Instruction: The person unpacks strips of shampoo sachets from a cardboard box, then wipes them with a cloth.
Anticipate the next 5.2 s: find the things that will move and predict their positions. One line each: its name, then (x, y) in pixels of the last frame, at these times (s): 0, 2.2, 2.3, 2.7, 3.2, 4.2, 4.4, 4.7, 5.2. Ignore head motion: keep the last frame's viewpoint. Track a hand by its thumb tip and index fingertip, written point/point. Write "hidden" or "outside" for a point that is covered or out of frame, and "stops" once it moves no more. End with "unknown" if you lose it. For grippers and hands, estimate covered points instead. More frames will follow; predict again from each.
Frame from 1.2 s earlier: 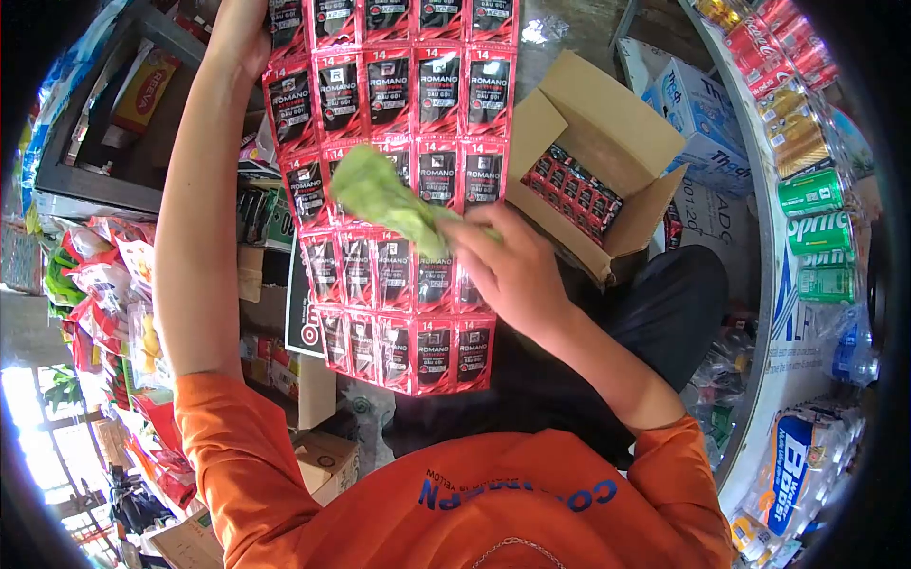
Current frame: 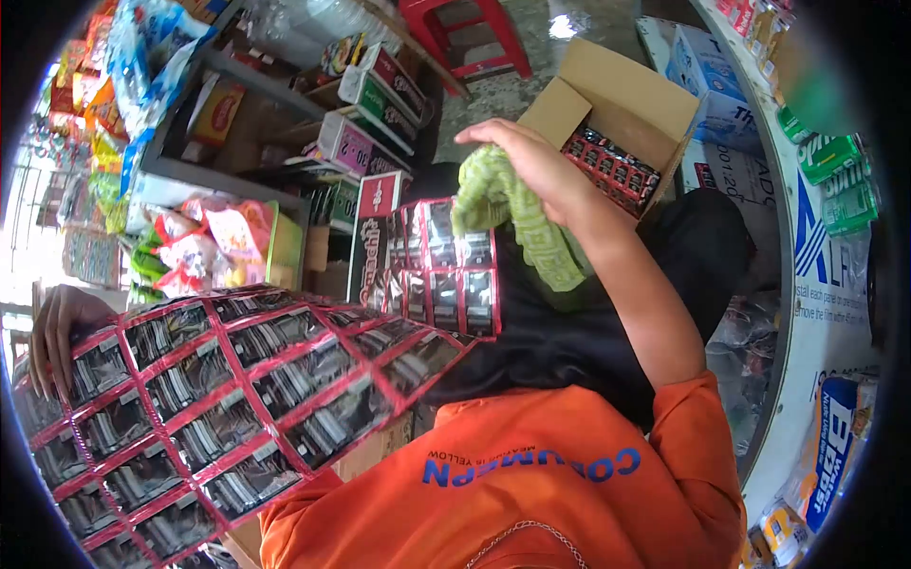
red and black sheet of shampoo sachets: (249, 391) hidden hidden (393, 201) (425, 239) (392, 243) (387, 250) (390, 262) (417, 253)
green cloth: (515, 213) hidden hidden (509, 278) (514, 269) (497, 255) (491, 266) (480, 263) (483, 254)

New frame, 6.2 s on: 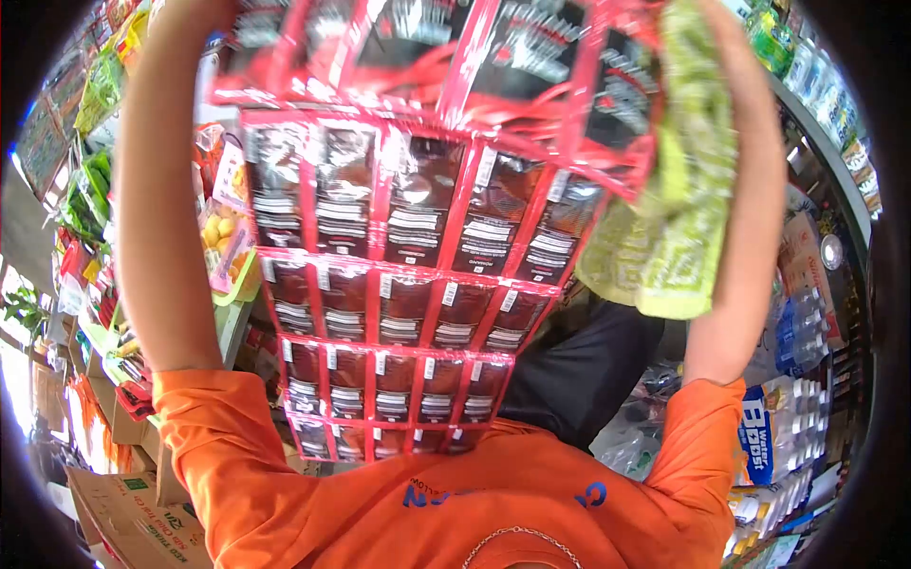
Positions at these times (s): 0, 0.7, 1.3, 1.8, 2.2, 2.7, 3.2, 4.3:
red and black sheet of shampoo sachets: (420, 213) (434, 246) (441, 269) (438, 242) (445, 245) (445, 259) (428, 284) (455, 224)
green cloth: (672, 192) (518, 196) (446, 151) (441, 275) (416, 277) (431, 328) (474, 205) (475, 324)
left hand: outside (424, 124)/(411, 128) (444, 121)/(440, 109) (442, 106)/(437, 108) (444, 109)/(438, 110) (446, 121)/(434, 120) (440, 141)/(430, 141) (454, 122)/(446, 126)
right hand: outside (506, 151)/(517, 152) (442, 172)/(442, 151) (401, 337)/(389, 324) (415, 302)/(404, 289) (432, 372)/(419, 363) (479, 237)/(480, 216) (526, 197)/(554, 172)

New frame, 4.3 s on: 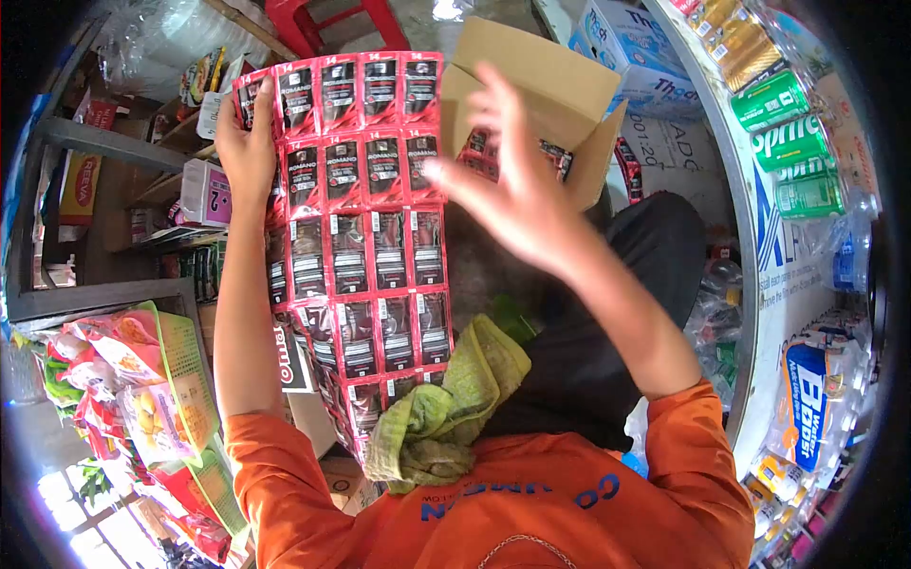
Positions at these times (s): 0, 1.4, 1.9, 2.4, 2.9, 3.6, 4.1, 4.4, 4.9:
red and black sheet of shampoo sachets: (356, 228) (60, 275) hidden (71, 385) (262, 376) (338, 328) (329, 340) (287, 416) (331, 314)

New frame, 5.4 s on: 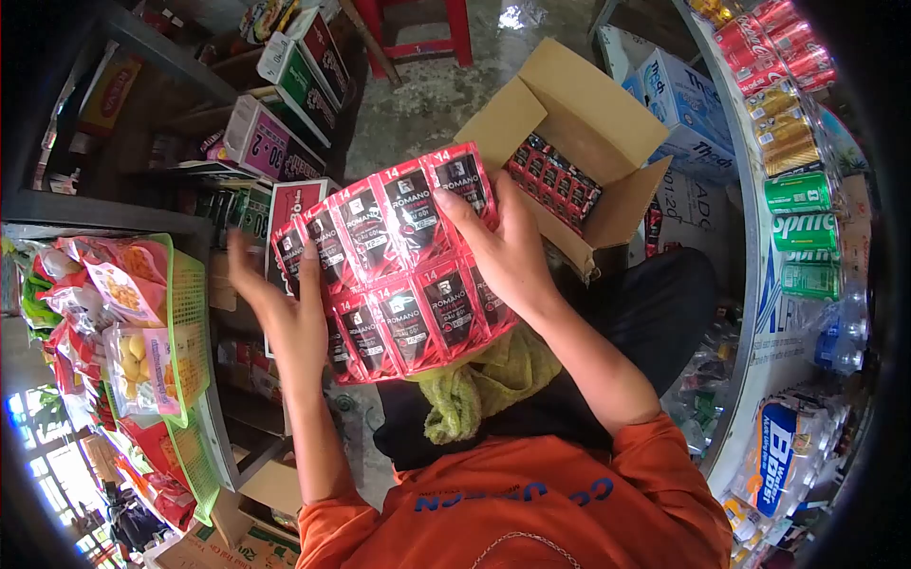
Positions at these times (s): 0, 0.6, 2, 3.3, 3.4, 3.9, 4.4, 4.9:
red and black sheet of shampoo sachets: (399, 267) (441, 262) (443, 260) (427, 260) (425, 255) (430, 255) stops
left hand: (302, 247)/(257, 225) (438, 129)/(421, 159) (436, 128)/(416, 165) (406, 124)/(402, 177) stops
right hand: (445, 199)/(461, 198) (460, 147)/(491, 146) (483, 223)/(518, 221) (472, 201)/(440, 207) (481, 200)/(452, 204) (477, 269)/(468, 266) (484, 240)/(504, 243) (480, 234)/(494, 229)

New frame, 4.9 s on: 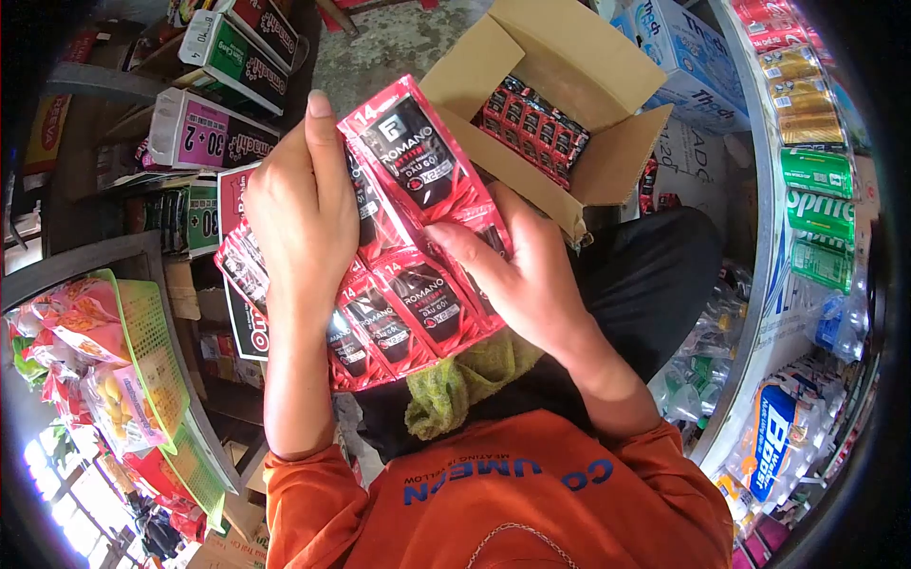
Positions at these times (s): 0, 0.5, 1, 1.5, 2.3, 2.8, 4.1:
red and black sheet of shampoo sachets: (374, 256) (371, 262) (369, 264) (368, 274) (378, 268) (370, 274) (359, 289)
left hand: (323, 102)/(326, 163) (305, 103)/(320, 159) (321, 103)/(330, 159) (325, 109)/(332, 163) (345, 109)/(345, 156) (319, 108)/(334, 167) (322, 123)/(334, 166)
right hand: (436, 231)/(458, 215) (445, 198)/(399, 220) (447, 217)/(457, 193) (420, 162)/(412, 157) (385, 162)/(432, 152) (395, 142)/(379, 149) (356, 158)/(398, 137)

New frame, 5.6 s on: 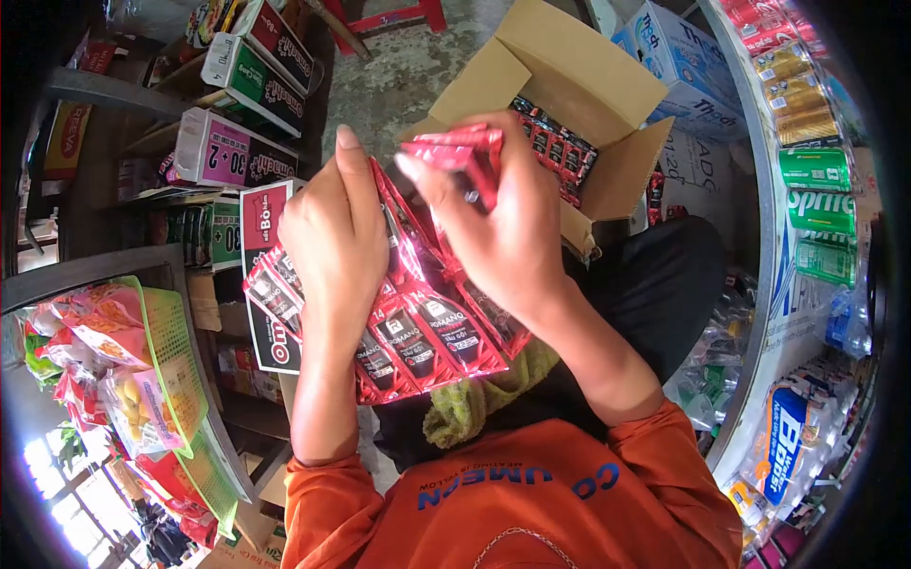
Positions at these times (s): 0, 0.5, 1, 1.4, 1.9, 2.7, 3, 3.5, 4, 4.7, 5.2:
red and black sheet of shampoo sachets: (396, 299) (396, 295) (396, 294) (400, 289) (396, 290) (416, 299) (443, 288) (456, 281) (483, 266) stops
narrow strip of red shampoo sachets: (477, 199) (471, 237) (473, 239) (473, 242) (463, 233) (643, 194) (715, 164) (687, 217) (679, 183) (712, 170) (688, 174)
left hand: (350, 137)/(358, 190) (349, 140)/(358, 191) (349, 138)/(357, 192) (352, 138)/(359, 187) (356, 138)/(360, 188) (346, 142)/(349, 187) (398, 122)/(380, 139) (429, 112)/(399, 132) (452, 97)/(429, 154) (453, 100)/(429, 153) (444, 99)/(428, 158)
right hand: (417, 168)/(442, 143) (440, 209)/(429, 197) (480, 252)/(455, 237) (483, 241)/(465, 230) (455, 244)/(453, 223) (666, 174)/(638, 172) (727, 161)/(714, 163) (691, 209)/(697, 216) (687, 177)/(686, 179) (720, 163)/(724, 165) (698, 165)/(709, 171)

